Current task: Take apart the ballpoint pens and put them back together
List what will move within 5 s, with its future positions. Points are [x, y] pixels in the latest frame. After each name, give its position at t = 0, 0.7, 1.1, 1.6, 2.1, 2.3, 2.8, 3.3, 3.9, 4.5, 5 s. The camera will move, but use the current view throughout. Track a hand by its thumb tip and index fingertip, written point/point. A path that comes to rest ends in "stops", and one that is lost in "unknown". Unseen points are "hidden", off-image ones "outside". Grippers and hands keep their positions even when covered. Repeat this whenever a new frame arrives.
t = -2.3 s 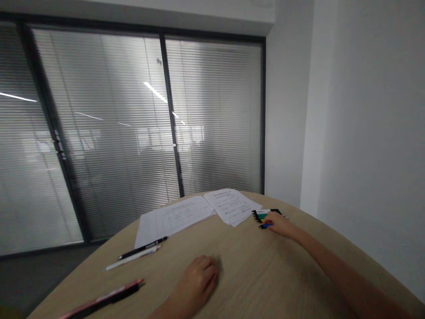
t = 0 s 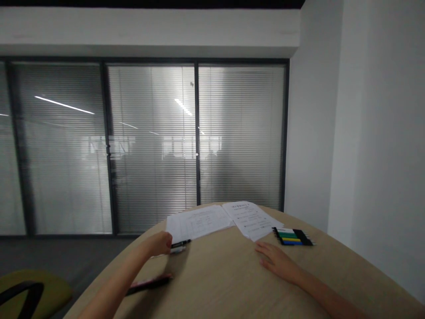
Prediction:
black ballpoint pen (barrel): [147, 285] [153, 285] [155, 286] [176, 280] [185, 246] [179, 247] [176, 241] [181, 243] [179, 246] stops
left hand: [175, 251]/[166, 252] [165, 285]/[168, 279] [172, 286]/[170, 280] [190, 265]/[193, 262] [191, 211]/[185, 214] [182, 216]/[176, 216] [172, 209]/[172, 210] [179, 209]/[181, 210] [181, 211]/[182, 210] [179, 212]/[176, 214] [178, 212]/[173, 213]

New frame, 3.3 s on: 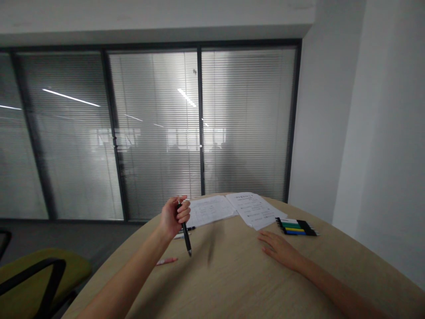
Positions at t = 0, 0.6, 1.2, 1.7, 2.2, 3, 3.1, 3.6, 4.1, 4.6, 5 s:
black ballpoint pen (barrel): [185, 229] [183, 232] [181, 232] [181, 232] [217, 236] [231, 247] [229, 242] [231, 239] [239, 251] stops
left hand: [182, 197]/[184, 198] [185, 200]/[185, 199] [183, 200]/[179, 202] [181, 201]/[176, 202] [210, 228]/[207, 216] [227, 239]/[220, 244] [226, 238]/[219, 243] [228, 244]/[223, 242] [234, 258]/[230, 253] [237, 251]/[233, 255] [234, 242]/[233, 254]
right hand: [263, 249]/[258, 239] [263, 248]/[258, 238] [263, 248]/[259, 239] [263, 248]/[259, 239] [263, 247]/[258, 237] [263, 246]/[257, 237] [264, 246]/[257, 238] [265, 243]/[258, 232] [255, 240]/[262, 254] [258, 240]/[266, 254] [256, 243]/[265, 256]

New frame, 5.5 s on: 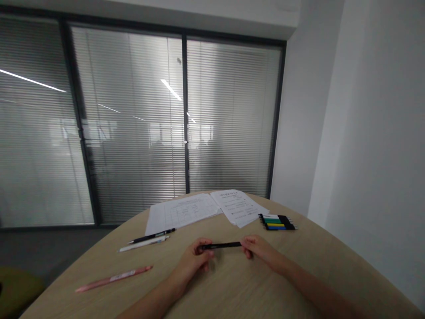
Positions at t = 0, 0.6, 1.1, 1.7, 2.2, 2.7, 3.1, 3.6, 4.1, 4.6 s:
left hand: [215, 250]/[213, 244] [215, 245]/[212, 261] stops
right hand: [239, 239]/[244, 253] [243, 235]/[248, 253] [244, 234]/[244, 246] [245, 232]/[244, 246] [244, 235]/[244, 245] [243, 234]/[246, 245] [245, 232]/[244, 242] [243, 235]/[247, 246] stops

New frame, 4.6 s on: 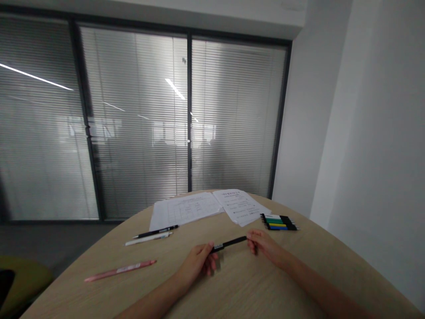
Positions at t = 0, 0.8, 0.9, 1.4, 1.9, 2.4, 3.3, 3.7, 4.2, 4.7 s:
black ballpoint pen (barrel): [227, 244] [224, 240] [223, 240] [223, 240] [225, 241] [226, 244] [218, 236] [212, 234] [217, 233] [208, 228]
thin pen ink refill: hidden hidden hidden hidden hidden hidden [238, 230] [249, 226] stops
small silver pen tip cone: hidden [251, 230] [250, 232] [248, 237] hidden hidden [248, 240] stops
left hand: [215, 240]/[217, 259] [211, 236]/[215, 256] [210, 236]/[215, 256] [211, 237]/[215, 256] [212, 237]/[215, 258] [214, 239]/[216, 259] [204, 232]/[209, 252] [198, 231]/[204, 249] [207, 236]/[210, 253] [199, 231]/[204, 246]
right hand: [247, 235]/[251, 243] [251, 230]/[250, 231] [250, 231]/[249, 233] [251, 242]/[248, 241] [250, 240]/[245, 229] [247, 241]/[242, 236] [253, 230]/[247, 228] [255, 229]/[249, 226] stops

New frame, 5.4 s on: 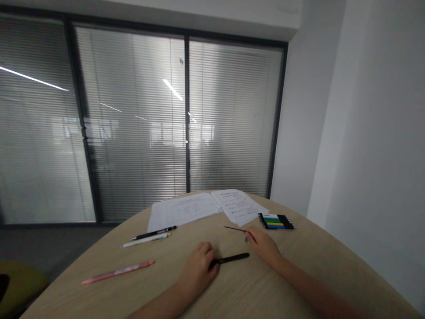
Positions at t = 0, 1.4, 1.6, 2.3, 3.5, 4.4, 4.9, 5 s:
thin pen ink refill: [241, 230] [229, 242] [221, 238] [217, 237] [220, 240] [227, 247] [238, 241] [239, 238]
small metal pen spring: hidden hidden [240, 233] [247, 229] [244, 232] hidden hidden hidden
left hand: [214, 265]/[218, 265] [211, 247]/[212, 252] [208, 242]/[208, 249] [206, 240]/[206, 251] [209, 242]/[208, 252] [213, 248]/[214, 256] [217, 259]/[219, 256] [219, 264]/[221, 257]
right hand: [248, 233]/[244, 236] [244, 240]/[239, 242] [247, 236]/[242, 236] [255, 232]/[251, 233] [248, 237]/[243, 232] [241, 245]/[240, 246] [244, 238]/[242, 241] [246, 236]/[243, 239]

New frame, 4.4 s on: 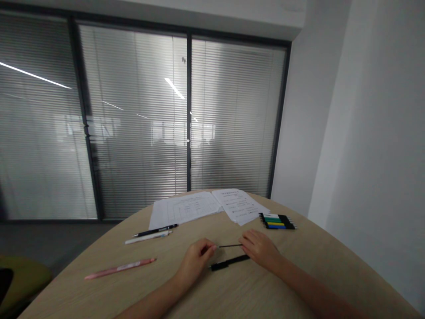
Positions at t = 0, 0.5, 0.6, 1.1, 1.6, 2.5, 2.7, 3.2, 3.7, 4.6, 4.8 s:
black ballpoint pen (barrel): [230, 261] [230, 261] [231, 262] [234, 262] [215, 231] [215, 232] [215, 232] [220, 242] [225, 246] stops
thin pen ink refill: [228, 245] [239, 240] [240, 237] [246, 230] [248, 228] [249, 228] [249, 228] [251, 228] [246, 236] [243, 231] [244, 232]
left hand: [214, 247]/[215, 254] [217, 257]/[220, 254] [219, 263]/[222, 256] [220, 263]/[223, 263] [208, 238]/[208, 242] [209, 239]/[209, 243] [208, 239]/[209, 242] [211, 245]/[213, 246] [214, 255]/[219, 253] stops
right hand: [242, 244]/[241, 245] [245, 237]/[242, 240] [247, 235]/[243, 238] [249, 231]/[246, 233] [253, 229]/[247, 228] [252, 230]/[246, 228] [253, 229]/[247, 227] [259, 226]/[251, 225] [251, 236]/[242, 234] [250, 233]/[244, 225] [250, 233]/[243, 229]

